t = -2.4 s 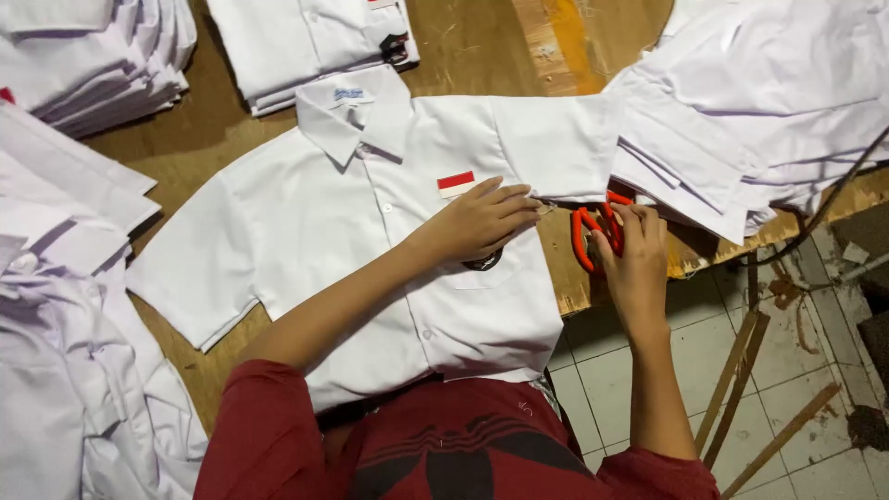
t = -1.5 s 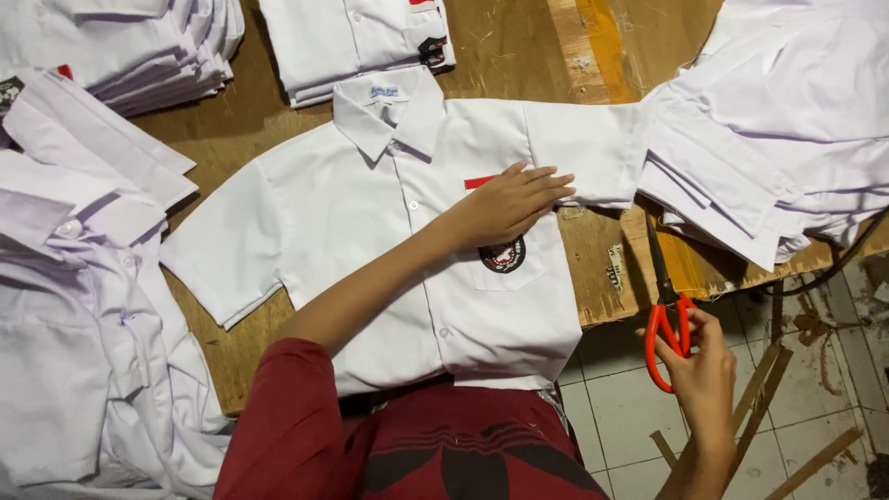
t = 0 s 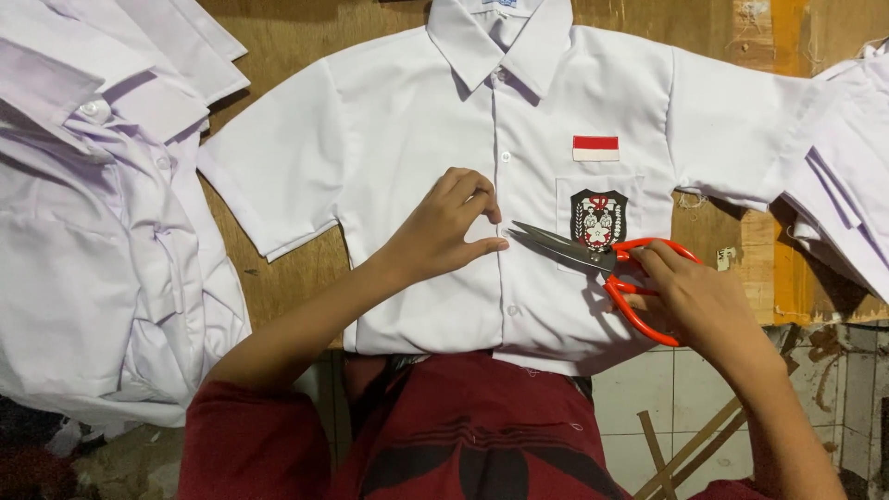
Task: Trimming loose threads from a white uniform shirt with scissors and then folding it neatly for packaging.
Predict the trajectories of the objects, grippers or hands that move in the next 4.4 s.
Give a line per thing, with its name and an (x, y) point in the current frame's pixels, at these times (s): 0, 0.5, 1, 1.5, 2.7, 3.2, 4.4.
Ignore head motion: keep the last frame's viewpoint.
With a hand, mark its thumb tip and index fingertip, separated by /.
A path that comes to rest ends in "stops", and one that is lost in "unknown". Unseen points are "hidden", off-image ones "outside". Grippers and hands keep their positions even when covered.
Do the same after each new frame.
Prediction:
red-handled scissors: (608, 264) (599, 259) (605, 246) (608, 239) (627, 208) (663, 222) (685, 252)
left hand: (507, 244)/(491, 222) (506, 244)/(489, 222) (507, 243)/(496, 219) (506, 243)/(495, 217) (500, 230)/(504, 232) (495, 267)/(472, 265) (474, 258)/(494, 252)
right hand: (623, 296)/(636, 260) (619, 290)/(629, 255) (630, 269)/(629, 237) (654, 258)/(634, 237) (641, 235)/(664, 203) (658, 248)/(681, 225) (677, 271)/(700, 258)

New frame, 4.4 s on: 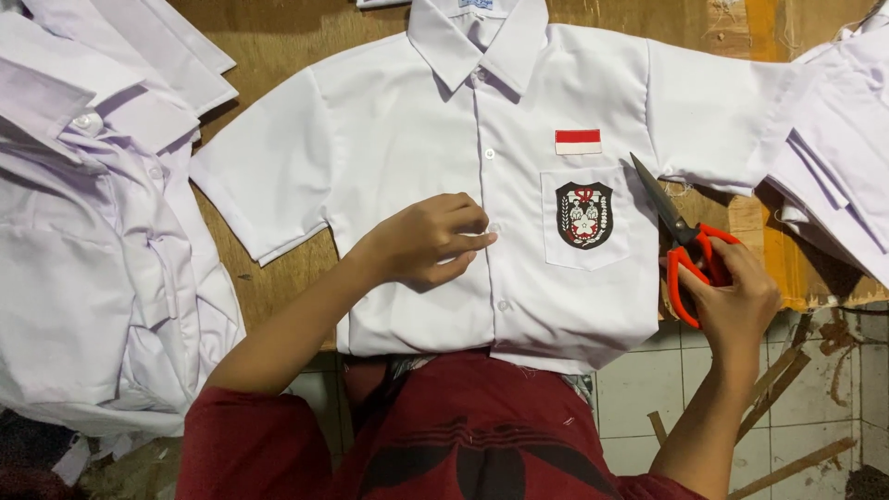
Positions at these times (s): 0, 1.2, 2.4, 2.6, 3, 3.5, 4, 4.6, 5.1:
red-handled scissors: (686, 239) (707, 246) (730, 236) stops
white short-sleeved uniform shirt: (488, 192) (488, 192) (488, 192) (488, 192) (488, 192) (488, 192) (488, 192) (493, 196) (504, 126)
left hand: (472, 250)/(492, 243) (501, 253)/(522, 213) (526, 167)/(545, 121) (519, 154)/(550, 115) (523, 153)/(549, 116) (521, 152)/(548, 115) (520, 150)/(542, 116) (398, 77)/(361, 54) outside
right hand: (679, 258)/(702, 244) (699, 269)/(724, 251) (547, 222)/(533, 191) (520, 266)/(514, 210) (558, 261)/(537, 225) (544, 291)/(537, 244) (552, 306)/(534, 300) (591, 52)/(611, 43) unknown

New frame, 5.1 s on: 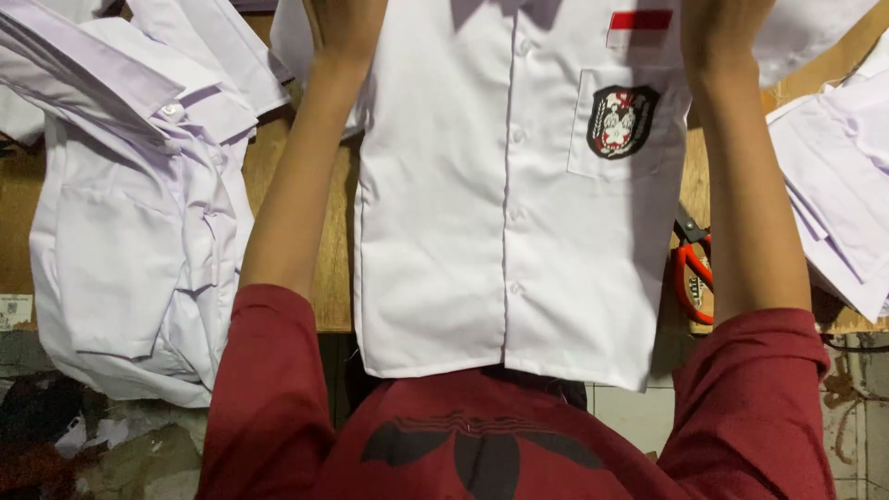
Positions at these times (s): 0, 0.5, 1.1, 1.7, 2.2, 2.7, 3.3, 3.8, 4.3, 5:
white short-sleeved uniform shirt: (511, 153) (501, 164) (501, 172) (504, 177) (497, 167) stops
left hand: (424, 3)/outside (444, 48)/(432, 1) (533, 208)/(562, 192) (529, 195)/(560, 183) (539, 273)/(537, 257) (525, 249)/(518, 254) (524, 236)/(497, 255) (521, 235)/(494, 254) (522, 233)/(498, 255) (519, 221)/(492, 244)

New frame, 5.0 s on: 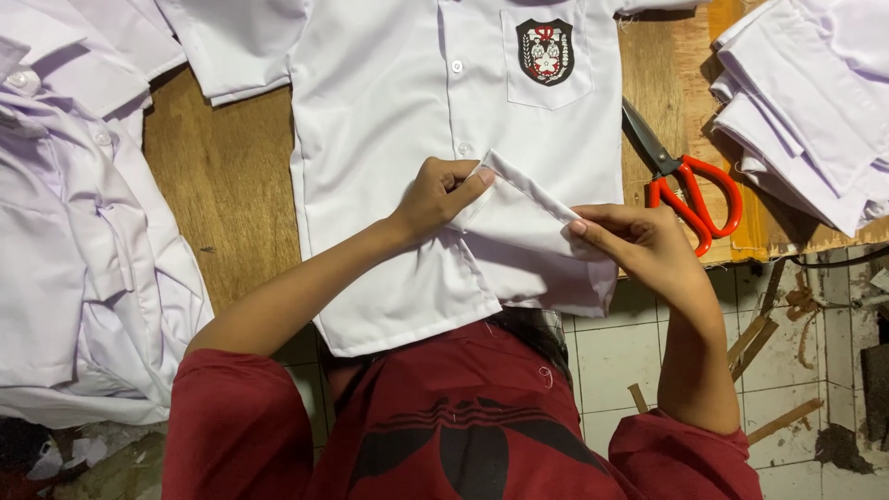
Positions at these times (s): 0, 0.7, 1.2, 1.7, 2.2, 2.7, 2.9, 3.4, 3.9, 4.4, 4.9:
white short-sleeved uniform shirt: (458, 118) (457, 120) (458, 128) (458, 128) (458, 116) (450, 138) (453, 138) (447, 172) (462, 76) outside (465, 123)
left hand: (487, 176)/(461, 206) (463, 238)/(468, 245) (403, 115)/(412, 122) (386, 90)/(398, 66) (358, 63)/(332, 38) (305, 46)/(288, 86) (316, 31)/(299, 58) outside outside (156, 79)/(169, 89) (289, 291)/(290, 209)
right hand: (570, 233)/(559, 219) (615, 283)/(581, 260) (525, 292)/(518, 289) (425, 318)/(384, 310) (506, 154)/(496, 145) outside outside (460, 89)/outside (659, 89)/(635, 66) (735, 65)/(697, 52) (576, 237)/(557, 220)

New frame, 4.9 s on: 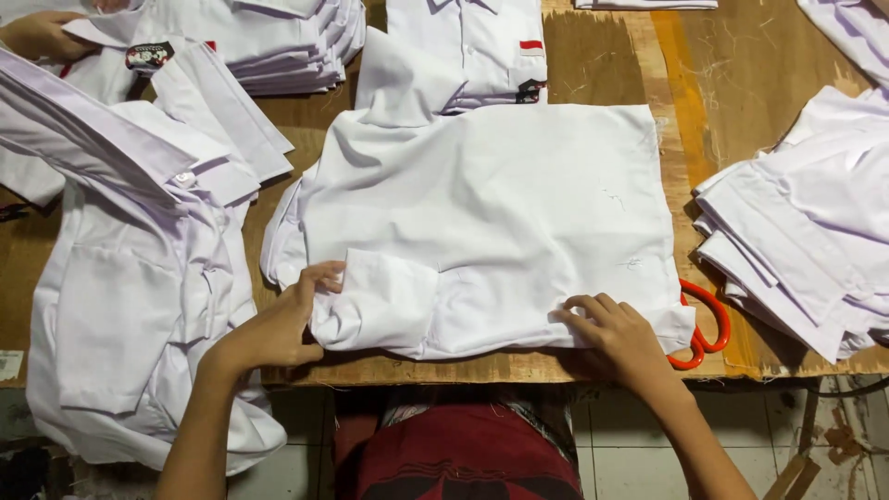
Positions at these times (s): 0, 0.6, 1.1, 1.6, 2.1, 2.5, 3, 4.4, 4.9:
white short-sleeved uniform shirt: (486, 229) (480, 240) (465, 237) stops
left hand: (323, 351)/(339, 282) (331, 420)/(368, 398) (399, 195)/(409, 168) (401, 183)/(411, 157) (399, 184)/(410, 159) (398, 184)/(411, 159) (432, 200)/(448, 187) (478, 169)/(488, 142) (481, 168)/(487, 143)
right hand: (579, 334)/(561, 315) (558, 368)/(549, 353) (466, 292)/(465, 277) (408, 363)/(379, 345) (461, 356)/(442, 343) (440, 362)/(442, 362) (536, 261)/(534, 248) (629, 160)/(631, 152) (598, 207)/(610, 199)

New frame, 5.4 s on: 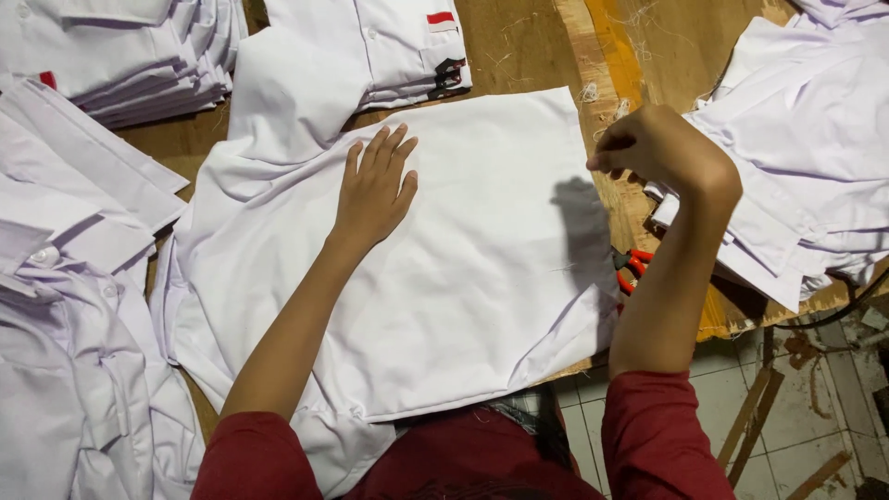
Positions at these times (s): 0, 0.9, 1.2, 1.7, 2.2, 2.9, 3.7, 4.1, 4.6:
left hand: (413, 173)/(415, 143) (415, 174)/(417, 144) (414, 173)/(416, 143) (414, 173)/(416, 143) (415, 174)/(417, 143) (413, 172)/(415, 141) (412, 171)/(416, 141) (380, 143)/(374, 115) (351, 122)/(343, 119)
right hand: (598, 172)/(601, 175) (635, 164)/(638, 158) (636, 207)/(631, 201) (622, 251)/(622, 251) (594, 217)/(590, 207) (620, 252)/(622, 253) (596, 215)/(607, 210) (563, 95)/(581, 86) (547, 98)/(566, 96)

